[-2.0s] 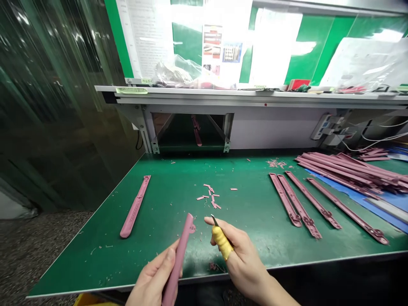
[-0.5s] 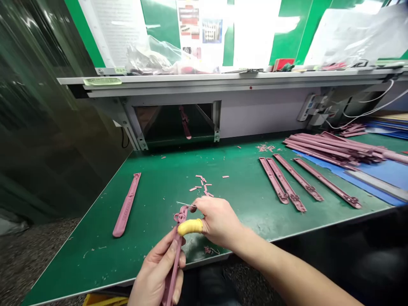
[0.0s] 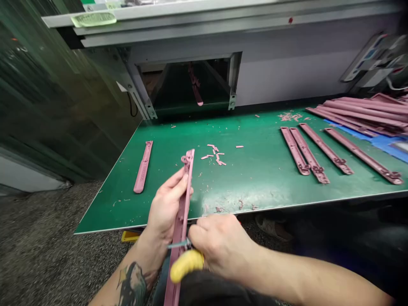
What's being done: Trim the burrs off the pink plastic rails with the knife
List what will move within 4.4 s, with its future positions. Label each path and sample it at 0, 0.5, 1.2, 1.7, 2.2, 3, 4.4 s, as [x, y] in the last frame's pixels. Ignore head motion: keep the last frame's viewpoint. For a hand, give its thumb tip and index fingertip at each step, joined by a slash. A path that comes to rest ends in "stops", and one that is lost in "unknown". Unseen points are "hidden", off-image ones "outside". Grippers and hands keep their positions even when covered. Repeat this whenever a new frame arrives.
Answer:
pink plastic rail with rounded end: [180, 229] [180, 207] [131, 190] hidden hidden [107, 196] [157, 217]
utility knife with red handle: [189, 244] [208, 169] [223, 195] [192, 228] [204, 203] [214, 201] [202, 210]
left hand: [189, 176]/[189, 166] [189, 192]/[192, 183] unknown
right hand: [180, 257]/[196, 248] [191, 191]/[204, 173] [219, 199]/[209, 192] [193, 235]/[188, 233] [200, 210]/[195, 217] [214, 205]/[204, 211] [195, 212]/[208, 216]

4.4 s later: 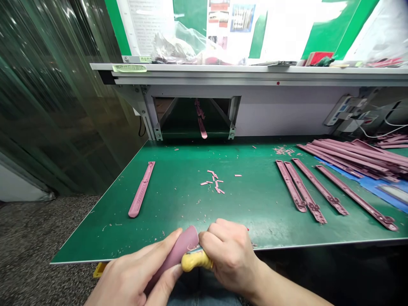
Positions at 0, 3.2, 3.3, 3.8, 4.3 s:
pink plastic rail with rounded end: [171, 259] [289, 186] stops
pink plastic rail with square end: [201, 123] [167, 262] [167, 259] [166, 246] [164, 236]
utility knife with red handle: [202, 248] [212, 252] [211, 253] [207, 242] [217, 215]
left hand: [175, 274]/[191, 234] [161, 266]/[172, 250] unknown
right hand: [197, 250]/[207, 255] [212, 261]/[195, 240] [212, 262]/[195, 242] [208, 251]/[194, 230] [213, 224]/[203, 209]

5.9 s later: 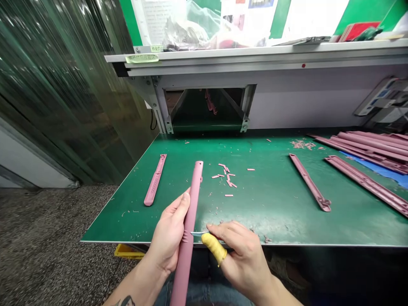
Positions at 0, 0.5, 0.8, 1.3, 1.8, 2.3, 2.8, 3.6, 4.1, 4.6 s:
pink plastic rail with square end: [188, 234] [193, 234] [195, 235] [200, 253] [182, 230] [204, 230] [205, 230] [153, 199] [113, 207] [159, 218]
utility knife with red handle: [210, 235] [237, 184] [236, 197] [220, 207] [224, 202] [229, 195] [225, 205] [201, 271] [205, 250] [239, 261]
right hand: [210, 240]/[206, 229] [238, 190]/[233, 182] [228, 199]/[224, 198] [209, 214]/[224, 218] outside [217, 199]/[213, 205] [217, 208]/[216, 224] [201, 280]/[193, 273] [207, 254]/[198, 255] [205, 265]/[210, 266]

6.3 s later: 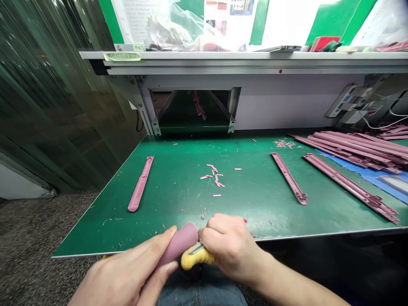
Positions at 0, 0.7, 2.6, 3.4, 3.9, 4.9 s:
pink plastic rail with square end: [167, 253] [123, 232] [153, 222] [152, 221] [170, 221] [282, 176]
utility knife with red handle: [203, 247] [216, 255] [190, 289] [186, 276] [185, 269] [285, 195]
left hand: [168, 268]/[181, 230] [145, 255]/[180, 243] [160, 198]/[173, 185] [161, 193]/[172, 187] [189, 198]/[183, 184] [150, 159]/[149, 159]
right hand: [197, 247]/[210, 249] [196, 282]/[199, 272] outside/[174, 289] outside [185, 279]/[175, 264] [286, 200]/[279, 190]

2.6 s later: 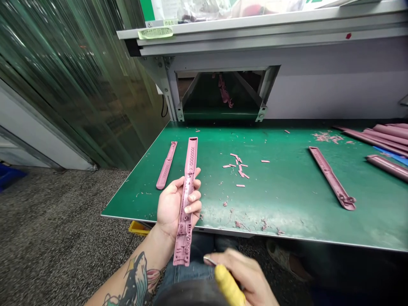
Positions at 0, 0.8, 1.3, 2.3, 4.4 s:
pink plastic rail with square end: [187, 200] [187, 198] [201, 202] [334, 170] [342, 176]
utility knife with red handle: [218, 267] [215, 255] [213, 248] [327, 196] [265, 204]
left hand: [188, 179]/[200, 169] [189, 175]/[200, 171] [218, 183]/[209, 170] [176, 143]/[175, 143] unknown
right hand: [215, 297]/[201, 263] [215, 303]/[198, 283] [214, 258]/[204, 242] [328, 202]/[318, 189] [265, 216]/[247, 212]

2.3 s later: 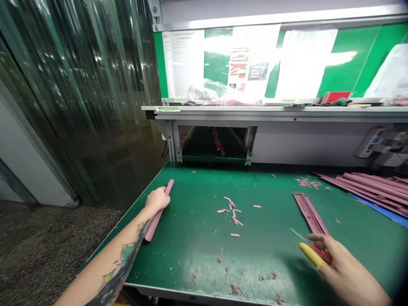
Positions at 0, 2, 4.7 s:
pink plastic rail with square end: [309, 224] [316, 230] [316, 230]
pink plastic rail with rounded end: [159, 211] hidden [196, 281]
utility knife with red handle: [316, 249] [253, 262] outside
right hand: [318, 256]/[307, 240] [253, 277]/[239, 271] outside

